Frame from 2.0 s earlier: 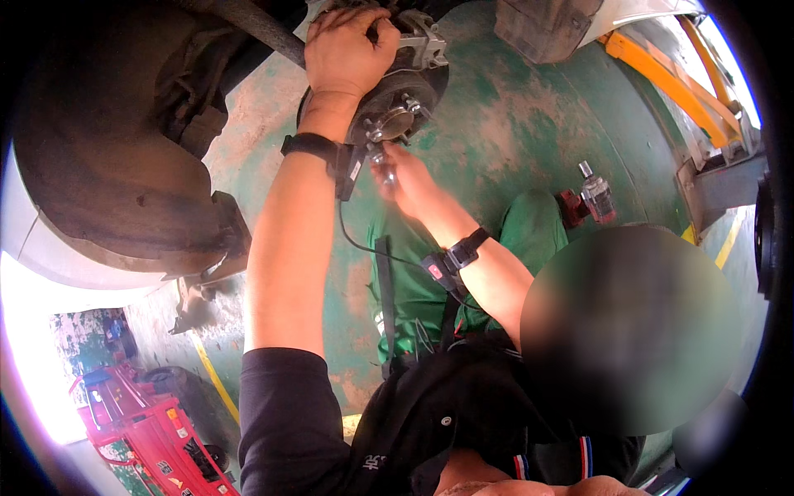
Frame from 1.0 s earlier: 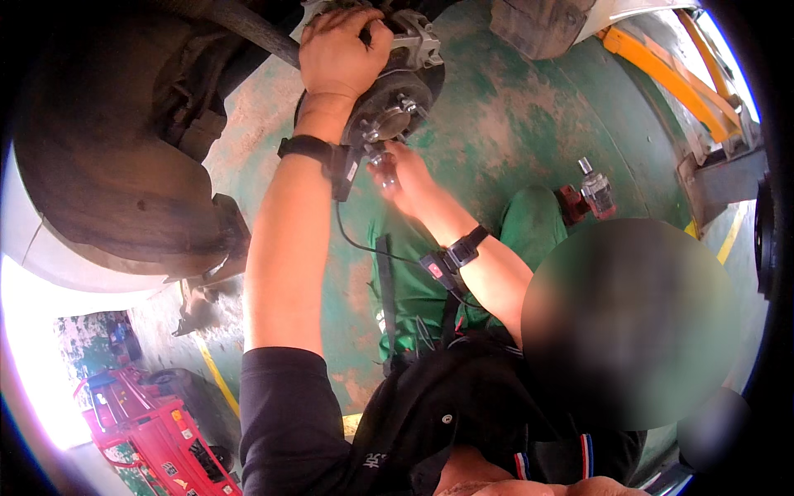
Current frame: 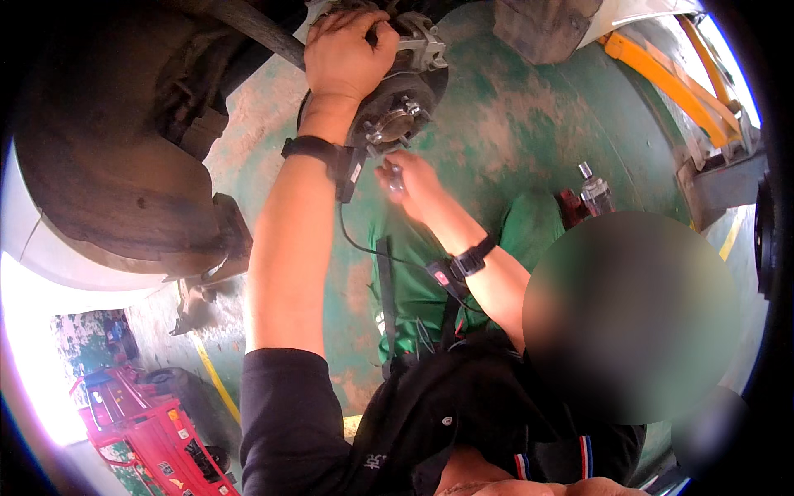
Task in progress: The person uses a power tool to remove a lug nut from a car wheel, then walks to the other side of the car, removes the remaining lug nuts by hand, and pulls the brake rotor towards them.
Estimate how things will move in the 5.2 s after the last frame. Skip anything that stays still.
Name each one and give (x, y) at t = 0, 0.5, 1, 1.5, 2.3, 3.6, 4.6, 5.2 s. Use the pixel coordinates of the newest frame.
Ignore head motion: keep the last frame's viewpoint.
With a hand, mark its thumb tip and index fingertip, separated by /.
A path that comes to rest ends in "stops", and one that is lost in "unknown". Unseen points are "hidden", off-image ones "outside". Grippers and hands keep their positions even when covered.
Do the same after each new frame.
chrome lug nuts: (395, 177) (436, 134) (438, 131) (433, 139) (435, 131) (425, 133) (385, 169) (403, 170)
right hand: (395, 148)/(386, 161) (435, 101)/(417, 121) (435, 96)/(424, 116) (434, 99)/(421, 119) (435, 99)/(424, 117) (427, 98)/(416, 114) (384, 126)/(368, 154) (399, 126)/(382, 147)

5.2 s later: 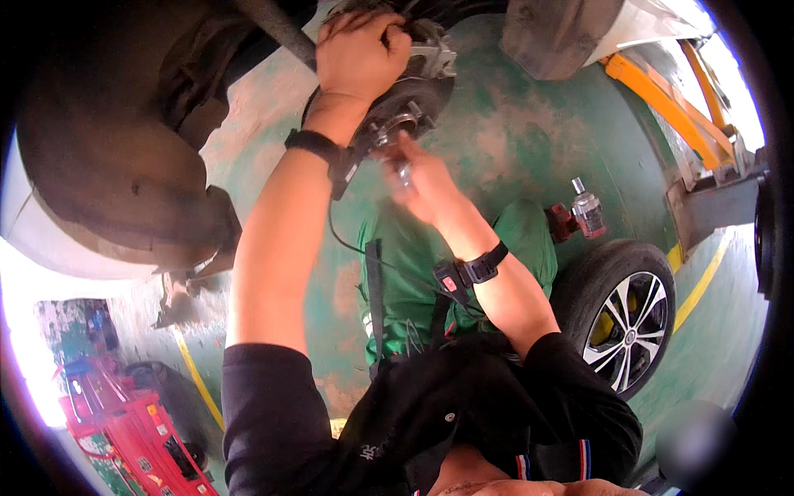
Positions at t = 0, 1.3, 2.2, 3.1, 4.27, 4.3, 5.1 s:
chrome lug nuts: (402, 175) (403, 168) (399, 161) (561, 233) (492, 180) (493, 179) (484, 153)
left hand: (396, 29)/(400, 20) (395, 28)/(400, 17) (391, 28)/(395, 19) (366, 23)/(370, 11) (489, 168)/(498, 172) (489, 168)/(498, 171) (489, 156)/(487, 134)
right hand: (401, 130)/(383, 150) (401, 134)/(382, 149) (398, 132)/(385, 143) (562, 214)/(560, 214) (495, 179)/(493, 166) (495, 178)/(493, 167) (495, 160)/(477, 149)

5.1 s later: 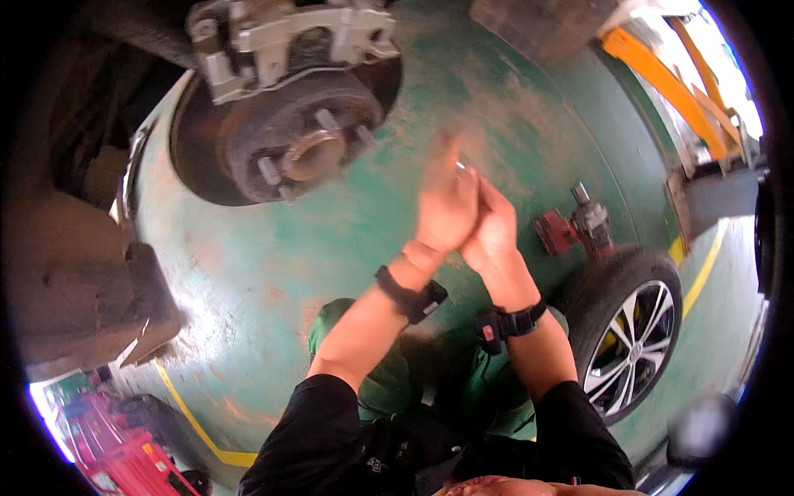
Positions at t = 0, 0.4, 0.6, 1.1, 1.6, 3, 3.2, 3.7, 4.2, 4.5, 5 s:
chrome lug nuts: (462, 167) (477, 182) (506, 197) (512, 202) (518, 207) (503, 218) (502, 218) (504, 215) (500, 209) (504, 214) (504, 214)
left hand: (469, 173)/(466, 140) (491, 190)/(486, 147) (507, 194)/(502, 150) (500, 188)/(500, 148) (424, 165)/(461, 157) (451, 179)/(464, 183) (443, 175)/(450, 177) (442, 176)/(448, 178) (446, 177)/(454, 181) (464, 188)/(471, 200) (482, 205)/(481, 213)
right hand: (478, 175)/(452, 160) (494, 178)/(470, 155) (508, 182)/(484, 157) (507, 196)/(482, 177) (549, 184)/(528, 168) (513, 216)/(513, 209) (511, 222)/(518, 212) (484, 237)/(485, 227) (492, 222)/(511, 208) (506, 191)/(515, 184) (575, 226)/(596, 201)

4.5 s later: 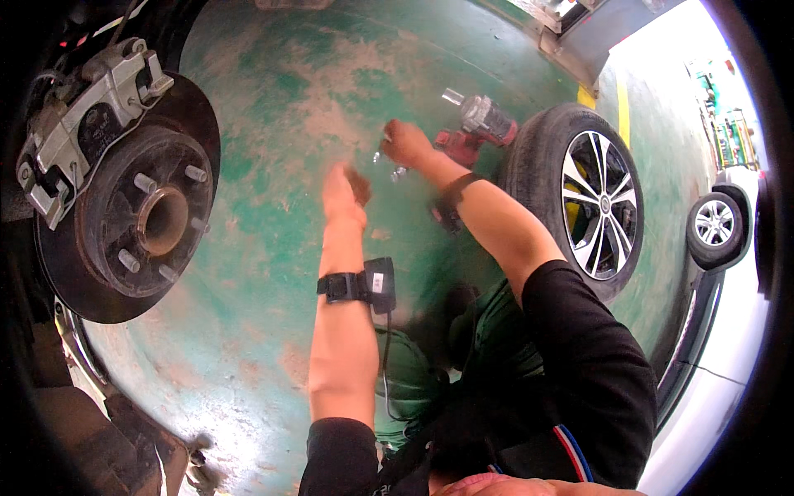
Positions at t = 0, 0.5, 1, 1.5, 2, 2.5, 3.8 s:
red cordless impact wrench: (480, 126) (477, 132) (448, 96) (443, 97) (461, 96) stops
left hand: (344, 163)/(357, 170) (376, 169)/(379, 177) (366, 173)/(368, 179) (381, 161)/(385, 170) (368, 158)/(375, 168) (359, 149)/(369, 167) (332, 163)/(340, 177)
right hand: (387, 142)/(393, 131) (470, 132)/(477, 98) (452, 95)/(451, 66) (446, 81)/(449, 39) (256, 124)/(263, 90) (215, 167)/(228, 153) (218, 167)/(238, 164)

